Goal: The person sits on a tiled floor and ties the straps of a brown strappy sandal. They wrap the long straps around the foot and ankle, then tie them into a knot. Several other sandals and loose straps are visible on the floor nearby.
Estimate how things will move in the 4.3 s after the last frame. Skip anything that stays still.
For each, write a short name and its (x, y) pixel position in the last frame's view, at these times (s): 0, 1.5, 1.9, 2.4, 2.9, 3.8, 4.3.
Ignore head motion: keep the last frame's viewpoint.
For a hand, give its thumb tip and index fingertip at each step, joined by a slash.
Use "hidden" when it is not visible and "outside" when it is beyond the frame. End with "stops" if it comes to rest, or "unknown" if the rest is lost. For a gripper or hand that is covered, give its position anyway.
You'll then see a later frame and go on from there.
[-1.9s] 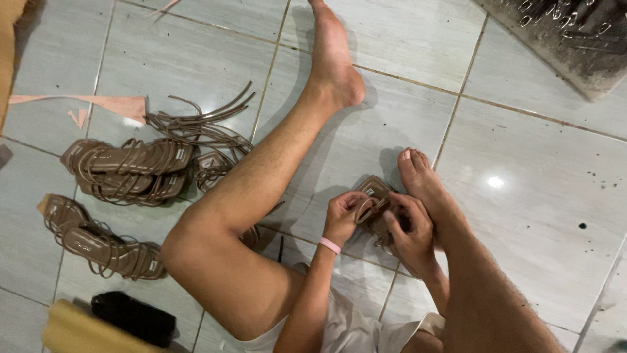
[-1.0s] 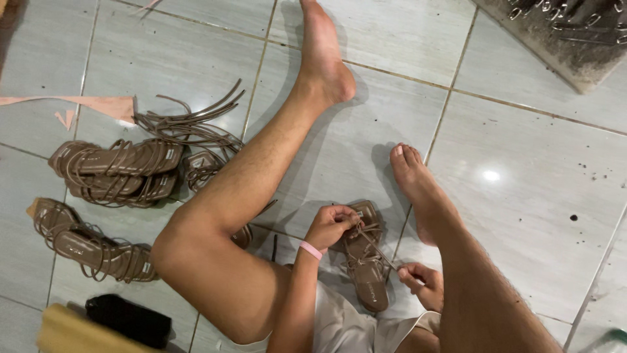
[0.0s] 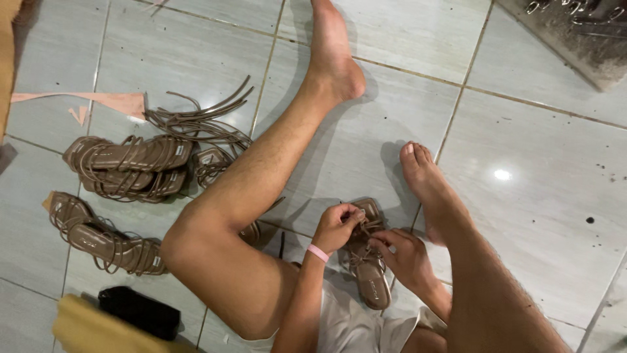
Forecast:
brown strappy sandal: (366, 252) (365, 253) (366, 252) (369, 250) (367, 239) stops
left hand: (362, 214)/(363, 216) (361, 229)/(363, 221) (362, 230)/(364, 220) (367, 232)/(364, 204) (358, 217)/(356, 204) (358, 216)/(357, 201) (360, 216)/(362, 206)
right hand: (376, 242)/(377, 235) (378, 248)/(380, 243) (382, 247)/(384, 242) (406, 255)/(409, 247) (414, 222)/(402, 219) (387, 216)/(380, 205) (384, 223)/(376, 211)

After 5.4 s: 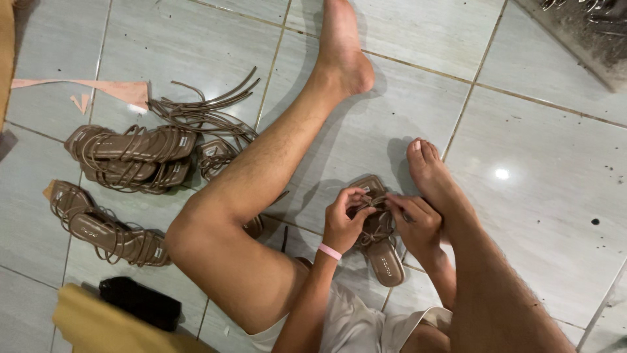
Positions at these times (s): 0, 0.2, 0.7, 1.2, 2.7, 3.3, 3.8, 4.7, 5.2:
brown strappy sandal: (378, 230) (377, 231) (381, 230) (386, 232) (381, 161) (385, 165) (384, 167) (387, 167) (391, 170)
left hand: (373, 208)/(366, 191) (374, 208)/(368, 194) (373, 207)/(364, 193) (369, 212)/(360, 197) (368, 205)/(371, 190) (374, 208)/(379, 198) (373, 209)/(375, 199) (378, 210)/(383, 202) (380, 213)/(385, 204)
right hand: (390, 203)/(390, 195) (390, 207)/(380, 197) (385, 201)/(386, 196) (379, 205)/(369, 198) (395, 204)/(399, 191) (402, 212)/(395, 216) (403, 208)/(398, 200) (393, 212)/(392, 206) (388, 211)/(399, 207)

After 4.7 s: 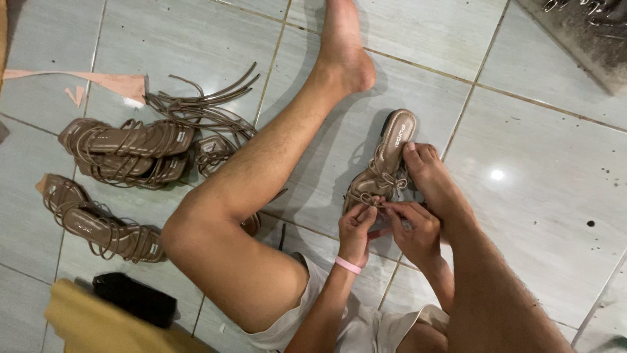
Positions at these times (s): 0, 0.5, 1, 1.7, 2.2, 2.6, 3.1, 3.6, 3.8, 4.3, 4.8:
brown strappy sandal: (383, 165) (388, 167) (381, 172) (358, 180) (375, 236) (383, 237) (364, 249) (362, 254) (363, 254) (368, 257) (370, 255)
left hand: (374, 208)/(378, 199) (376, 210)/(381, 201) (361, 207)/(343, 198) (336, 203)/(343, 186) (367, 218)/(376, 216) (371, 219)/(373, 198) (365, 227)/(360, 214) (373, 232)/(361, 220) (372, 232)/(362, 222) (370, 239)/(358, 227) (368, 234)/(356, 228)
right hand: (389, 209)/(388, 204) (384, 208)/(395, 204) (374, 216)/(376, 205) (380, 207)/(382, 192) (380, 218)/(375, 205) (386, 214)/(383, 205) (385, 223)/(382, 215) (383, 223)/(379, 218) (383, 222)/(379, 217) (386, 224)/(383, 216) (379, 233)/(379, 226)

